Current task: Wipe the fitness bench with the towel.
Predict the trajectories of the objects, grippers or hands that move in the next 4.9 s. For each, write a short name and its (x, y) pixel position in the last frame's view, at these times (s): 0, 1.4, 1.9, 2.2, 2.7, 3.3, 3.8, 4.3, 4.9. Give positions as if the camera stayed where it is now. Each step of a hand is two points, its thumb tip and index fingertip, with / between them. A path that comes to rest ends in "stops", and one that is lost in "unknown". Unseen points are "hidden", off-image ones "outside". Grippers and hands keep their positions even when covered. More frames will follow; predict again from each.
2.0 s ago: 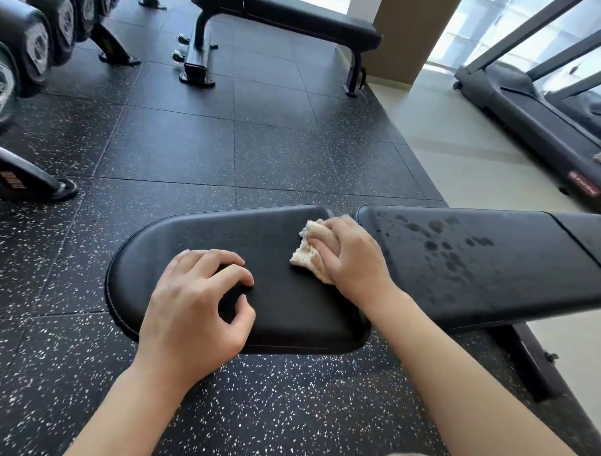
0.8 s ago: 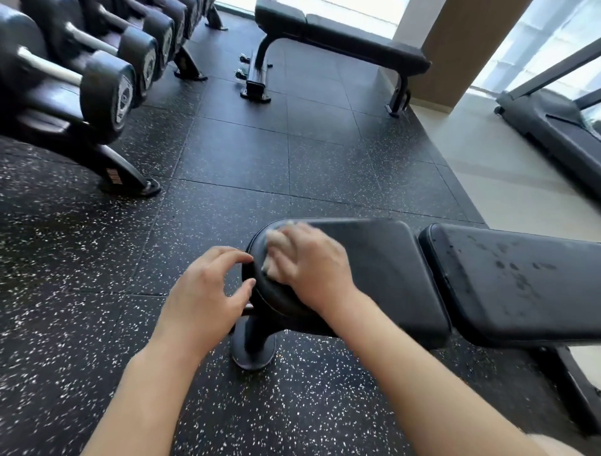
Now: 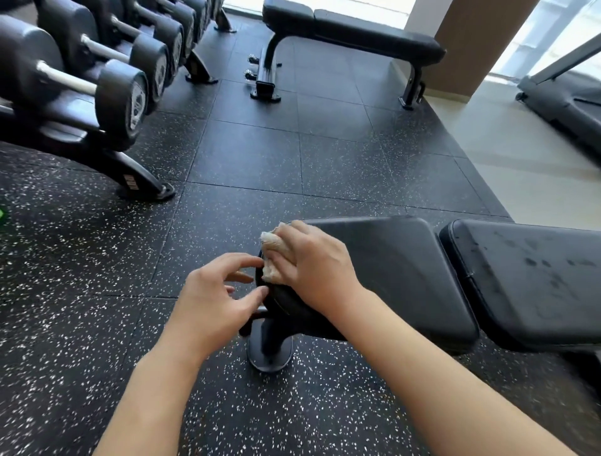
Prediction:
small cream towel: (275, 256) (376, 249) (331, 271) (411, 288) (390, 265) (375, 230) (462, 363) (541, 322) (457, 230)
left hand: (263, 291)/(265, 265) (315, 305)/(310, 277) (300, 279)/(310, 260) (328, 295)/(330, 272) (330, 295)/(331, 275) (338, 295)/(334, 279) (419, 306)/(425, 297) (472, 326)/(482, 321) (472, 308)/(469, 305)
right hand: (269, 251)/(278, 245) (373, 246)/(374, 237) (325, 277)/(325, 261) (408, 287)/(402, 271) (387, 267)/(387, 261) (374, 221)/(383, 225) (456, 362)/(455, 355) (533, 315)/(535, 303) (457, 224)/(466, 229)

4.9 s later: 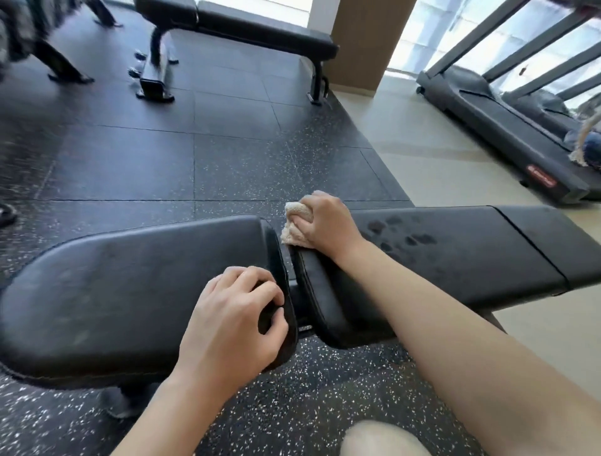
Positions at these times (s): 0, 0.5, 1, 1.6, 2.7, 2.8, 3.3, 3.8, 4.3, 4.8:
small cream towel: (297, 224) (349, 309) (321, 215) (386, 329) (349, 209) (361, 228) (396, 267) (410, 270) (393, 224) (440, 298)
left hand: (280, 313)/(277, 310) (298, 295)/(299, 296) (299, 288)/(302, 287) (323, 258)/(334, 242) (337, 261)/(344, 250) (335, 262)/(344, 251) (358, 256)/(357, 247) (365, 250)/(365, 244) (366, 254)/(367, 244) (373, 258)/(371, 246)
right hand: (295, 218)/(307, 221) (346, 307)/(345, 303) (321, 209)/(330, 214) (383, 326)/(374, 314) (351, 202)/(358, 210) (363, 224)/(370, 228) (395, 261)/(396, 264) (412, 266)/(408, 262) (398, 217)/(402, 224) (442, 293)/(439, 290)

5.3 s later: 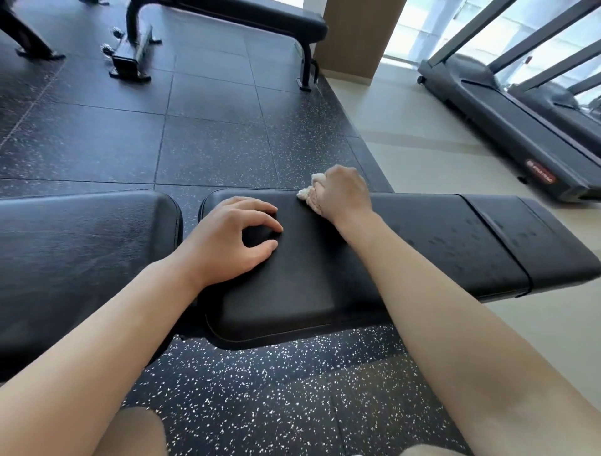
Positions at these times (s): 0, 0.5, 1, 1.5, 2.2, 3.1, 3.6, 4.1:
small cream towel: (312, 191) (342, 315) (295, 216) (373, 311) (351, 193) (364, 212) (371, 302) (389, 212)
left hand: (274, 243)/(282, 233) (276, 246)/(284, 238) (252, 227)/(260, 219) (290, 250)/(299, 243) (335, 247)/(339, 242) (331, 250)/(334, 245) (332, 250)/(336, 248) (336, 249)/(345, 241)
right hand: (321, 180)/(325, 195) (341, 309)/(339, 299) (294, 209)/(302, 218) (372, 306)/(371, 303) (354, 182)/(364, 198) (366, 205)/(370, 218) (368, 292)/(362, 287) (388, 207)/(395, 217)

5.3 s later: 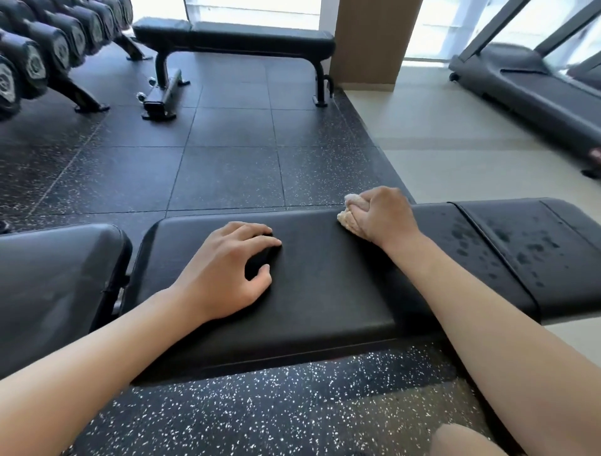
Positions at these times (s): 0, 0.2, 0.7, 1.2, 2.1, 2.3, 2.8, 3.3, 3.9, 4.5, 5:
small cream towel: (352, 213) (303, 253) (325, 252) (232, 315) (421, 259) (395, 212) (434, 301) (378, 209) (460, 318) (440, 218) (456, 273)
left hand: (266, 268)/(278, 247) (254, 258)/(269, 243) (198, 251)/(217, 232) (220, 247)/(237, 238) (378, 269)/(389, 262) (376, 268)/(389, 261) (377, 268)/(388, 261) (377, 270)/(388, 262) (390, 272)/(396, 264) (422, 265)/(428, 259) (417, 261)/(424, 262)
right hand: (350, 204)/(361, 219) (299, 249)/(304, 256) (322, 244)/(327, 251) (229, 316)/(232, 316) (420, 251)/(428, 262) (403, 200)/(413, 217) (432, 293)/(429, 290) (380, 199)/(394, 215) (457, 309)/(449, 302) (441, 210)/(458, 225) (454, 270)/(445, 263)

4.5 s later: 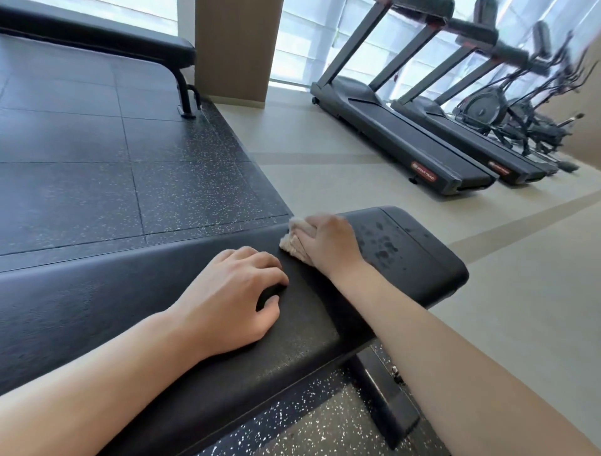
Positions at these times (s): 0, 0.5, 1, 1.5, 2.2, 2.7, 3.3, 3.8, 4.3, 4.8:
small cream towel: (298, 238) (314, 301) (272, 225) (335, 340) (301, 243) (221, 347) (171, 295) (247, 295) (400, 309) (343, 248)
left hand: (278, 300)/(287, 289) (273, 296)/(283, 293) (271, 294)/(281, 291) (271, 296)/(282, 298) (260, 293)/(273, 293) (133, 330)/(167, 314) (47, 347)/(90, 324) (179, 349)/(207, 333) (304, 335)/(318, 318) (336, 315)/(348, 301)
right hand: (299, 228)/(314, 244) (313, 299)/(304, 291) (274, 214)/(284, 230) (328, 331)/(325, 326) (304, 232)/(306, 247) (221, 333)/(227, 336) (149, 304)/(166, 282) (239, 295)/(249, 291) (395, 301)/(395, 296) (346, 232)/(349, 245)

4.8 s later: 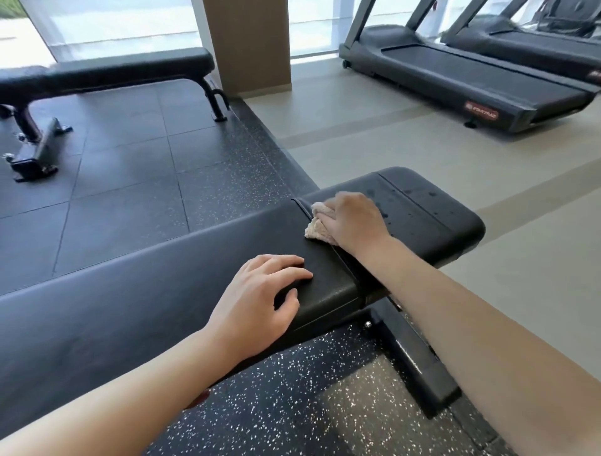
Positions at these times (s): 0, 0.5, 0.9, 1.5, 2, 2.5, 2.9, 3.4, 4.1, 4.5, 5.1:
small cream towel: (319, 224) (313, 224) (353, 273) (332, 203) (336, 215) (359, 235) (347, 213) (330, 214) (356, 253) (397, 249) (358, 178)
left hand: (294, 290)/(310, 276) (293, 266)/(310, 259) (301, 228)/(314, 228) (310, 231)/(325, 227) (312, 241)/(326, 235) (313, 243)/(326, 235) (310, 244)/(325, 234) (293, 235)/(304, 229) (298, 233)/(311, 230) (342, 225)/(354, 221) (332, 222)/(342, 219)
right hand: (318, 207)/(327, 219) (314, 214)/(321, 222) (349, 268)/(342, 259) (326, 193)/(333, 200) (333, 208)/(338, 214) (356, 223)/(366, 232) (344, 203)/(350, 211) (326, 206)/(333, 215) (351, 251)/(342, 243) (392, 239)/(394, 241) (358, 164)/(366, 178)

